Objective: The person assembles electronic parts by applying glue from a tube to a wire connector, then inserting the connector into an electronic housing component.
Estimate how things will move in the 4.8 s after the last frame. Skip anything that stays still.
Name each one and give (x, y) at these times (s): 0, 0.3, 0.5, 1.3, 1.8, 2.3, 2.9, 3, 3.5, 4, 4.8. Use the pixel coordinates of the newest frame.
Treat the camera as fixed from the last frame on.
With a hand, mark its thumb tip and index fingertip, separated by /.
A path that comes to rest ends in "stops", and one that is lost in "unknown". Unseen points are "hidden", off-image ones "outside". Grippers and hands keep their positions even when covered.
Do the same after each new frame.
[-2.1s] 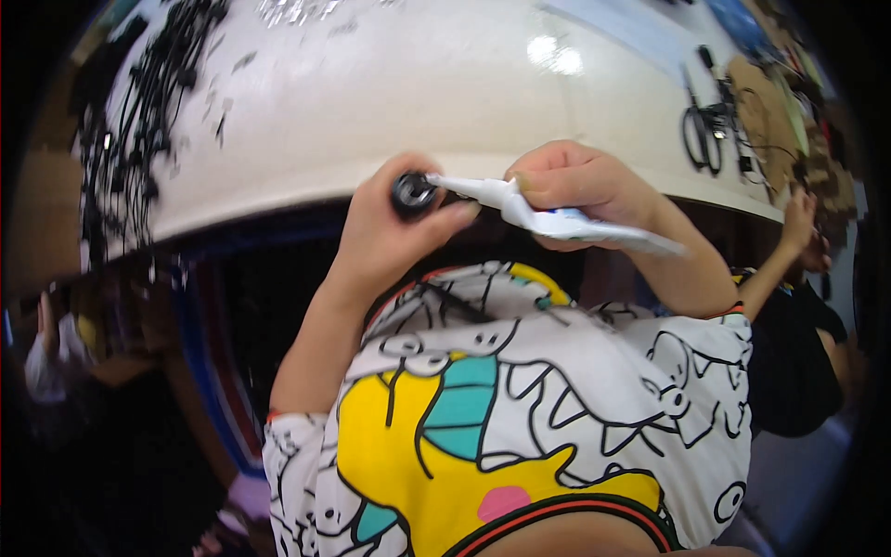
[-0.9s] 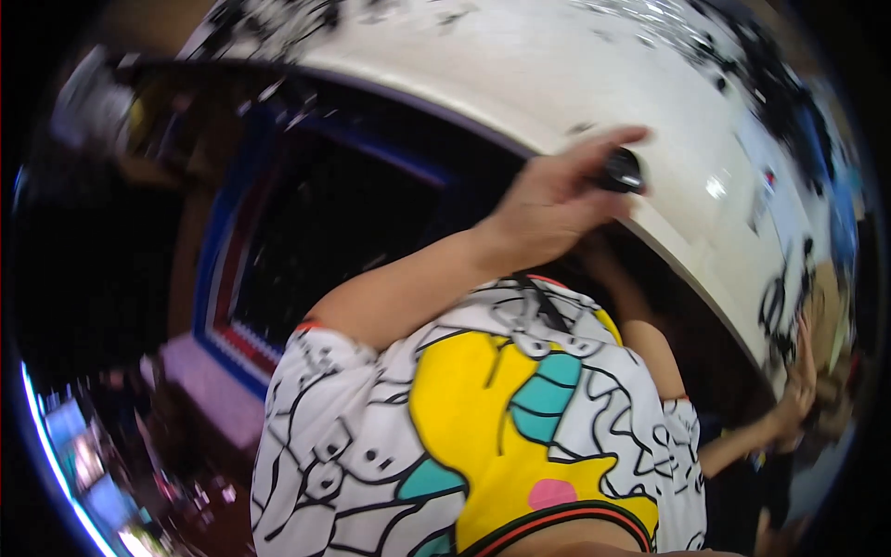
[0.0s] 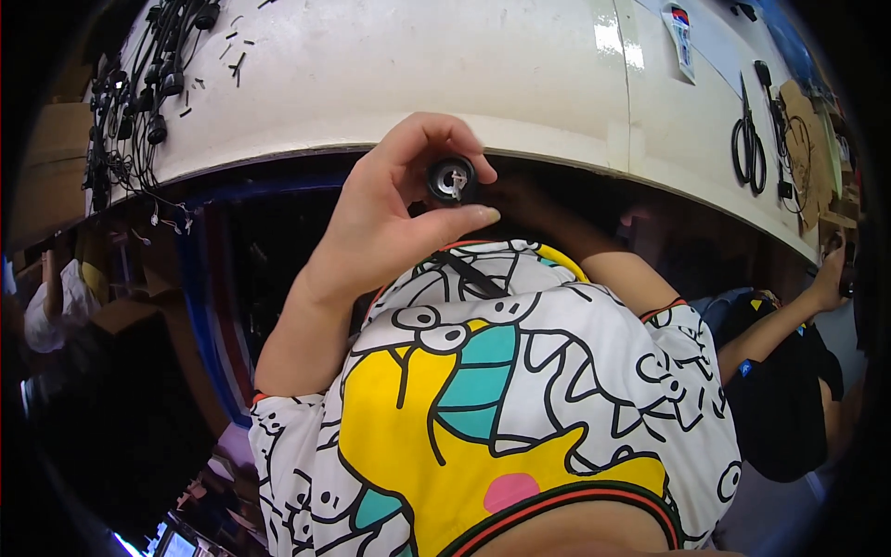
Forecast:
black gooseneck lamp housing with wire: (451, 181) (461, 192) (457, 197) (466, 183) (469, 190) (476, 190) (473, 194) (475, 188) (428, 145) (375, 154) (463, 136)
clear round lens: hidden hidden hidden hidden hidden hidden hidden hidden outside outside (439, 106)
left hand: (483, 212)/(485, 137) (468, 200)/(492, 182) (462, 196)/(486, 190) (451, 175)/(496, 166) (457, 184)/(498, 177) (470, 178)/(506, 179) (470, 191)/(503, 185) (475, 190)/(505, 184) (447, 173)/(454, 120) (406, 185)/(397, 103) (484, 157)/(473, 140)
right hand: (474, 200)/(466, 194) (483, 199)/(476, 195) (487, 201)/(480, 196) (485, 202)/(482, 197) (485, 205)/(479, 199) (478, 205)/(472, 198) (477, 209)/(470, 198) (476, 208)/(468, 196) (536, 241)/(525, 227) outside (493, 136)/(454, 99)

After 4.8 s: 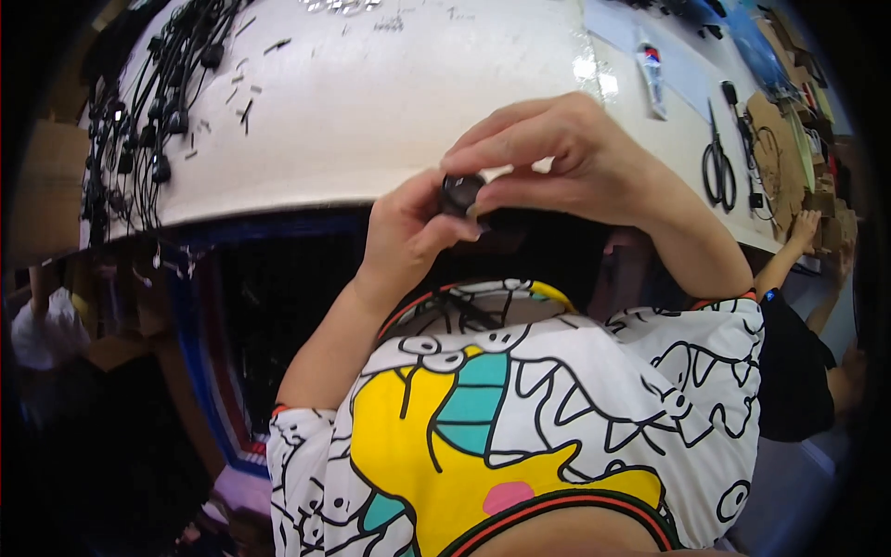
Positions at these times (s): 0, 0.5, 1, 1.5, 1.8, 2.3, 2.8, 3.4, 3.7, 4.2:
black gooseneck lamp housing with wire: (459, 195) (419, 230) (470, 196) (485, 214) (496, 219) (507, 231) (503, 217) (348, 119) (361, 83) (788, 239)
clear round lens: (461, 187) (426, 215) (471, 190) hidden hidden hidden hidden hidden hidden hidden
black ring cap: outside outside (486, 177) (498, 210) (513, 212) (524, 228) (517, 214) (331, 112) (355, 66) hidden
left hand: (480, 214)/(468, 197) (440, 255)/(445, 207) (475, 223)/(480, 200) (493, 241)/(496, 222) (502, 249)/(504, 226) (509, 264)/(515, 236) (514, 246)/(504, 217) (361, 140)/(402, 114) (344, 133)/(382, 90) (364, 175)/(392, 140)
right hand: (488, 197)/(455, 165) outside (504, 198)/(476, 158) (516, 225)/(493, 182) (528, 241)/(508, 196) (534, 257)/(516, 212) (521, 236)/(521, 192) (480, 255)/(466, 217) (549, 257)/(522, 249) unknown

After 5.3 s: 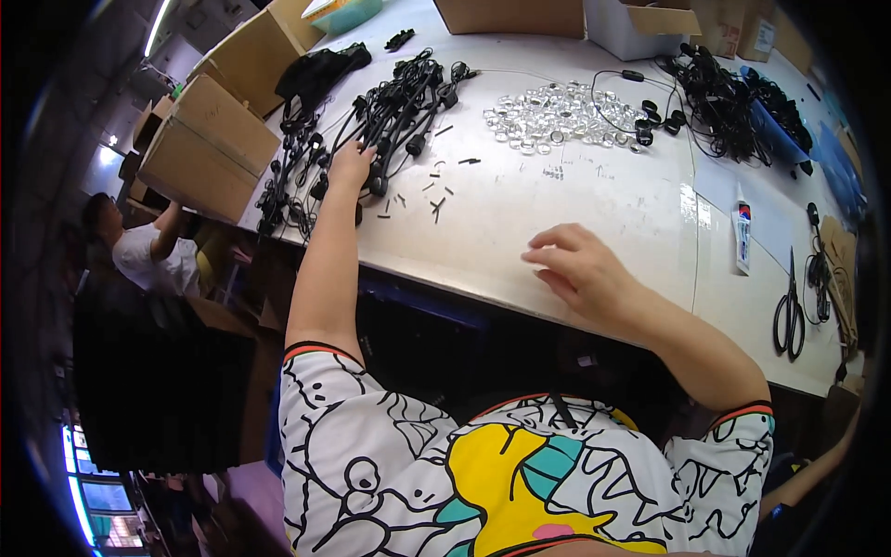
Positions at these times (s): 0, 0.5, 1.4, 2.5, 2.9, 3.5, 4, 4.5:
black gooseneck lamp housing with wire: hidden (319, 130) (430, 240) (480, 291) (567, 332) (605, 380) hidden hidden
left hand: (372, 148)/(357, 144) (333, 121)/(330, 124) (509, 313)/(520, 307) (485, 308)/(495, 248) (577, 348)/(586, 311) (547, 336)/(558, 318) (544, 340)/(551, 329) (554, 356)/(559, 351)
right hand: (552, 275)/(540, 261) (563, 266)/(551, 261) (575, 364)/(567, 334) (571, 365)/(571, 357) (605, 346)/(602, 326) (579, 348)/(574, 359) (577, 354)/(585, 345) (585, 366)/(590, 359)

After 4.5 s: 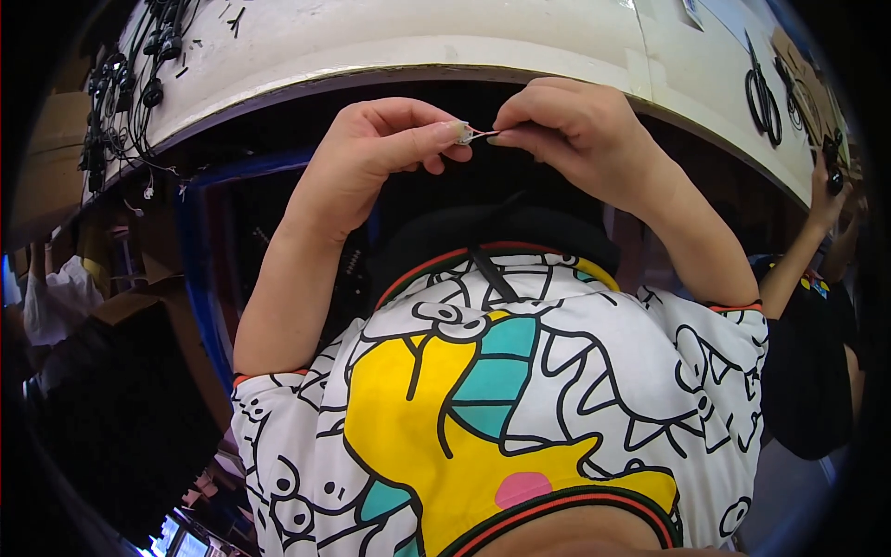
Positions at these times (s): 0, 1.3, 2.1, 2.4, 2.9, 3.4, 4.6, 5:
black gooseneck lamp housing with wire: hidden hidden hidden hidden hidden hidden (529, 168) (424, 90)
left hand: (451, 134)/(459, 127) (456, 123)/(460, 136) (464, 123)/(457, 136) (456, 126)/(462, 124) (466, 125)/(463, 126) (477, 106)/(480, 114) (470, 125)/(462, 94) (428, 109)/(432, 71)
right hand: (510, 138)/(516, 127) (496, 137)/(491, 142) (508, 145)/(498, 140) (491, 139)/(490, 130) (517, 129)/(513, 117) (523, 134)/(522, 120) (504, 86)/(487, 89) (518, 153)/(517, 144)

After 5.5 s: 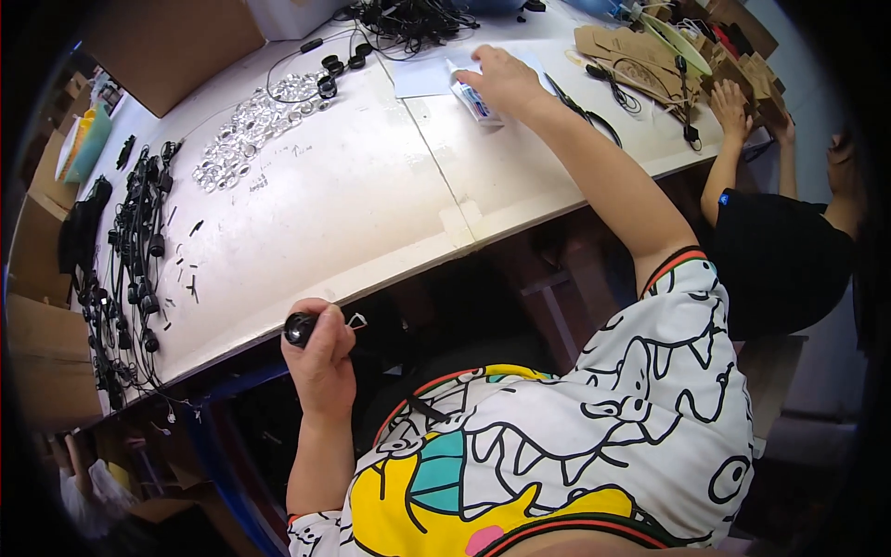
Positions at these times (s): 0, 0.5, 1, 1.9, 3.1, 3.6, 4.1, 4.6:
white glue tube: (476, 100) (415, 296) (408, 336) (464, 273) (477, 328) (463, 332) (462, 317) (487, 124)
black gooseneck lamp housing with wire: (299, 330) (344, 297) (350, 329) (355, 333) (380, 327) (384, 328) (375, 317) (370, 318)
left hand: (334, 312)/(327, 312) (386, 288)/(383, 269) (390, 325)/(382, 306) (384, 344)/(348, 290) (414, 332)/(403, 322) (413, 335)/(404, 325) (406, 322)/(397, 311) (390, 330)/(385, 293)
right hand: (461, 70)/(470, 58) (402, 271)/(404, 264) (387, 322)/(400, 311) (435, 235)/(433, 260) (434, 296)/(454, 328) (419, 305)/(433, 331) (415, 304)/(433, 326) (479, 90)/(481, 95)

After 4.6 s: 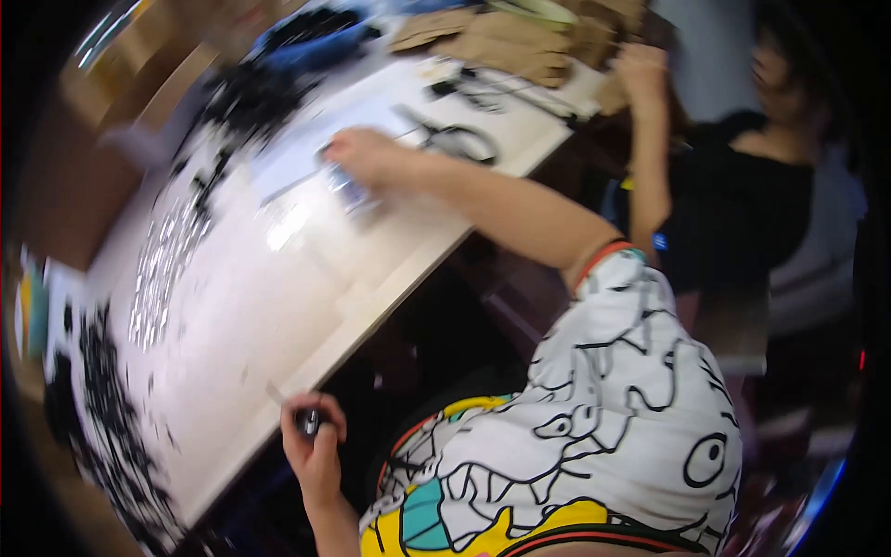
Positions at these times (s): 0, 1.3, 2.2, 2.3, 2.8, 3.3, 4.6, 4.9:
white glue tube: (349, 188) (345, 154) stops
black gooseneck lamp housing with wire: (310, 422) (298, 401) (271, 471) (269, 488) (261, 440) (278, 407) (275, 429) (278, 412)
clear round lens: hidden hidden (204, 236) (201, 232) (239, 282) (236, 312) (268, 427) (271, 413)
black ring cap: hidden hidden (201, 215) (201, 215) (201, 215) hidden (205, 205) (196, 257)
left hand: (332, 425)/(314, 396) (327, 406)/(291, 364) (297, 476)/(265, 438) (296, 501)/(264, 459) (273, 451)/(262, 411) (296, 421)/(286, 396) (295, 437)/(284, 414) (285, 425)/(285, 398)
right hand: (329, 158)/(337, 159) (390, 411)/(376, 409) (216, 244)/(214, 229) (203, 244)/(201, 224) (236, 279)/(241, 277) (243, 313)/(242, 302) (202, 219)/(215, 186) (201, 266)/(191, 253)

